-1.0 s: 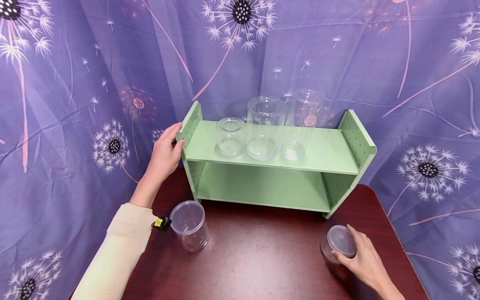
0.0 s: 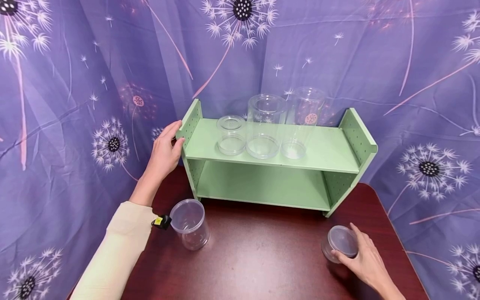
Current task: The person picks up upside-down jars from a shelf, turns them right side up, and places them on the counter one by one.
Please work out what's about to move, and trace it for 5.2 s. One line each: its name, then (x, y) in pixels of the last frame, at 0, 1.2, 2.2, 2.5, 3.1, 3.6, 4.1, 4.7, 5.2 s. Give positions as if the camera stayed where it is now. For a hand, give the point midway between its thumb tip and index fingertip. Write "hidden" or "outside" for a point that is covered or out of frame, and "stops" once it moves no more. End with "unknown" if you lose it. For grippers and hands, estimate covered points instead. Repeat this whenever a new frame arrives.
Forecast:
tall narrow clear plastic jar: (302, 123) (302, 123) (302, 123) (302, 123) (301, 124) (319, 125) (348, 127) (361, 147) (360, 172)
right hand: (345, 237) (372, 139) (320, 100) (312, 98) (308, 98) (332, 98) (363, 103) (382, 127) (378, 156)

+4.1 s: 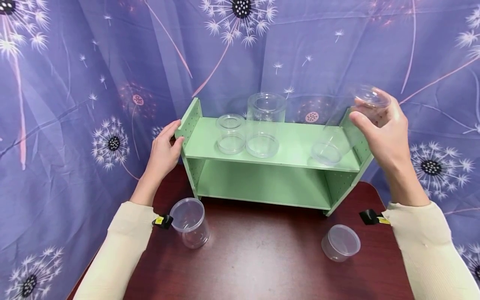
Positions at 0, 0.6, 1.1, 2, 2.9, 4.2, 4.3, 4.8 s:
tall narrow clear plastic jar: (348, 126) (362, 146) (360, 171) (325, 205) (309, 215) (293, 220) (293, 221) (285, 222)
left hand: (184, 128) (183, 128) (183, 128) (179, 132) (200, 162) (257, 224) (257, 226) (260, 233)
right hand: (364, 101) (382, 125) (378, 155) (340, 193) (325, 204) (313, 208) (311, 209) (307, 210)

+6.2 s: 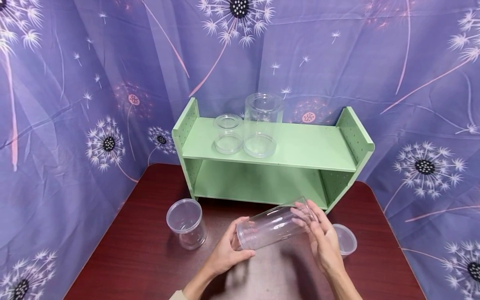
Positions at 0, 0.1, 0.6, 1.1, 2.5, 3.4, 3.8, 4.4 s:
tall narrow clear plastic jar: (274, 224) (272, 223) (266, 222) (263, 225) (246, 223) (231, 209) (225, 214) (224, 227)
left hand: (254, 235) (251, 234) (242, 230) (237, 227) (233, 214) (228, 197) (227, 202) (229, 214)
right hand: (311, 209) (316, 207) (348, 187) (391, 161) (370, 138) stops

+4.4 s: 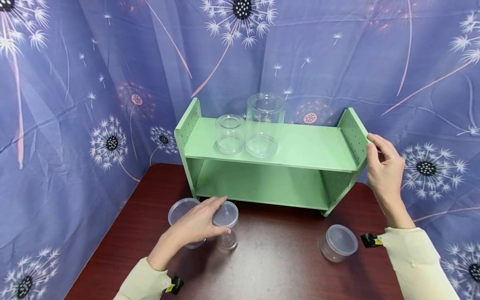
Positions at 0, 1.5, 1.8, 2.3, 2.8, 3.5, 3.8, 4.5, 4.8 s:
left hand: (230, 213) (230, 209) (223, 187) (213, 143) (218, 124) (226, 120) (230, 121) (230, 121) (224, 120)

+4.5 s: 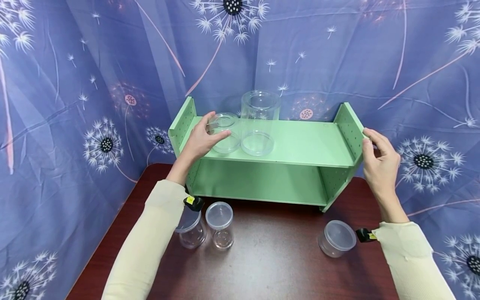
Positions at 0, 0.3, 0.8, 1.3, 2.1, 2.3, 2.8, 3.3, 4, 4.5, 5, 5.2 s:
small clear plastic jar: (223, 133) (218, 133) (209, 136) (204, 141) (219, 165) (228, 172) (252, 193) (268, 208) (271, 219) (273, 220) (275, 219) (276, 218)
left hand: (225, 120) (218, 118) (206, 120) (200, 128) (216, 153) (225, 161) (252, 181) (268, 196) (269, 207) stops
right hand: (369, 134) (369, 134) (369, 134) (369, 134) (368, 134) (368, 134) (369, 133) (369, 133) (389, 155) (357, 196) (315, 219) (304, 224)

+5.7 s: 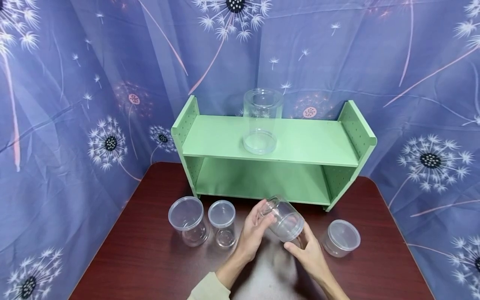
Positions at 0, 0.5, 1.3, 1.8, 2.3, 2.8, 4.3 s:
small clear plastic jar: (283, 219) (287, 222) (299, 220) (315, 218) (329, 215) (339, 212) (349, 211)
left hand: (272, 208) (272, 212) (277, 216) (264, 198) (235, 171) (194, 148) (181, 123)
right hand: (292, 227) (294, 228) (309, 223) (327, 219) (342, 215) (354, 213) (366, 209)

